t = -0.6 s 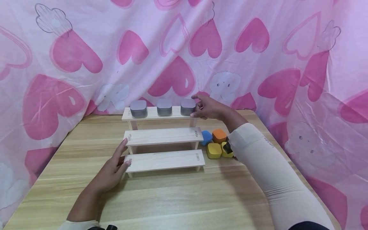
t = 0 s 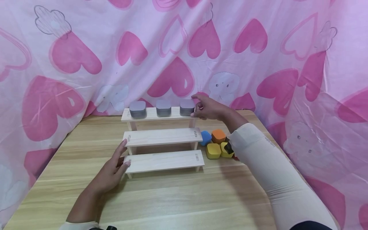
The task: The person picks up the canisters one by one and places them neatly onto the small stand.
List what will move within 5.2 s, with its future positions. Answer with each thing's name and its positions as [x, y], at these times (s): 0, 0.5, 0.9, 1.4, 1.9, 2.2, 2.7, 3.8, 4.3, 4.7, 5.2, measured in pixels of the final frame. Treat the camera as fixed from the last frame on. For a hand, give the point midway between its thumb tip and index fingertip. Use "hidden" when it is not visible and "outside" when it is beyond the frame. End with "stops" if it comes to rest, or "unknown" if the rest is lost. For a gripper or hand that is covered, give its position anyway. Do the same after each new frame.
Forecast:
right hand: [191, 106] [203, 107] [219, 118] [232, 130] [241, 140] [242, 143] [243, 148] [242, 153] [241, 153] [242, 153] [248, 148]

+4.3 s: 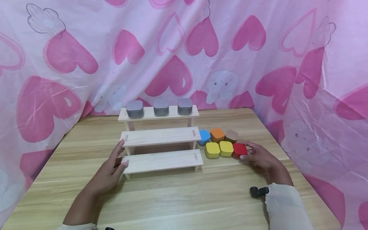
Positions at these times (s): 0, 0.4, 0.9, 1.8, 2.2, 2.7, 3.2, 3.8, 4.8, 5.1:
red square canister: [239, 151] [240, 150] [245, 146] [237, 132] [220, 129] [194, 129] [170, 134] [144, 134] [135, 134] [135, 134]
right hand: [240, 151] [241, 151] [246, 147] [240, 132] [221, 129] [194, 129] [169, 134] [143, 135] [134, 137] [134, 136]

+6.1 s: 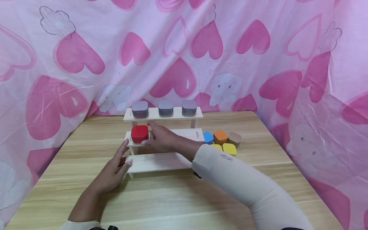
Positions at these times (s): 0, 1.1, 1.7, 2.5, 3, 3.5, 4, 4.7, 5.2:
right hand: [143, 134] [175, 138] [204, 138] [227, 140] [232, 147] [230, 149] [230, 150] [230, 151] [232, 147]

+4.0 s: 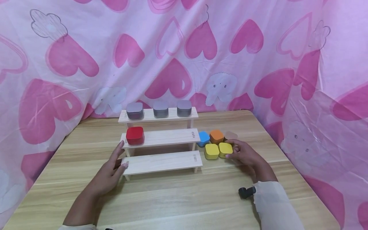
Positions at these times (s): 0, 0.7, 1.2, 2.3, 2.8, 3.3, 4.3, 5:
yellow square canister: [225, 150] [226, 151] [228, 147] [221, 136] [213, 132] [197, 132] [168, 133] [163, 134]
right hand: [226, 150] [227, 151] [228, 147] [224, 134] [216, 130] [198, 131] [166, 131] [162, 132]

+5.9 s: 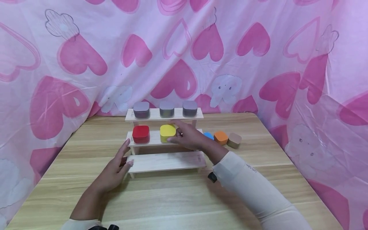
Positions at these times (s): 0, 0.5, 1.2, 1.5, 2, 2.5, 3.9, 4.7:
right hand: [167, 131] [170, 132] [189, 133] [201, 134] [215, 142] [218, 144] [217, 152] [217, 153]

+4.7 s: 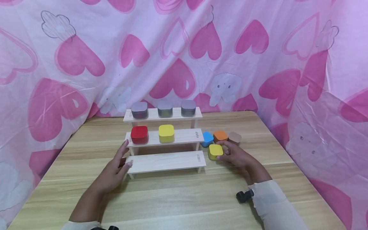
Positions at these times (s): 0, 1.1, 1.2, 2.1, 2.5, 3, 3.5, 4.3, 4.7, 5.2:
yellow square canister: [216, 152] [217, 148] [217, 147] [214, 134] [207, 132] [194, 133] [190, 133] stops
right hand: [217, 152] [219, 150] [220, 148] [217, 134] [210, 132] [195, 132] [191, 131] [191, 130] [191, 130] [197, 130]

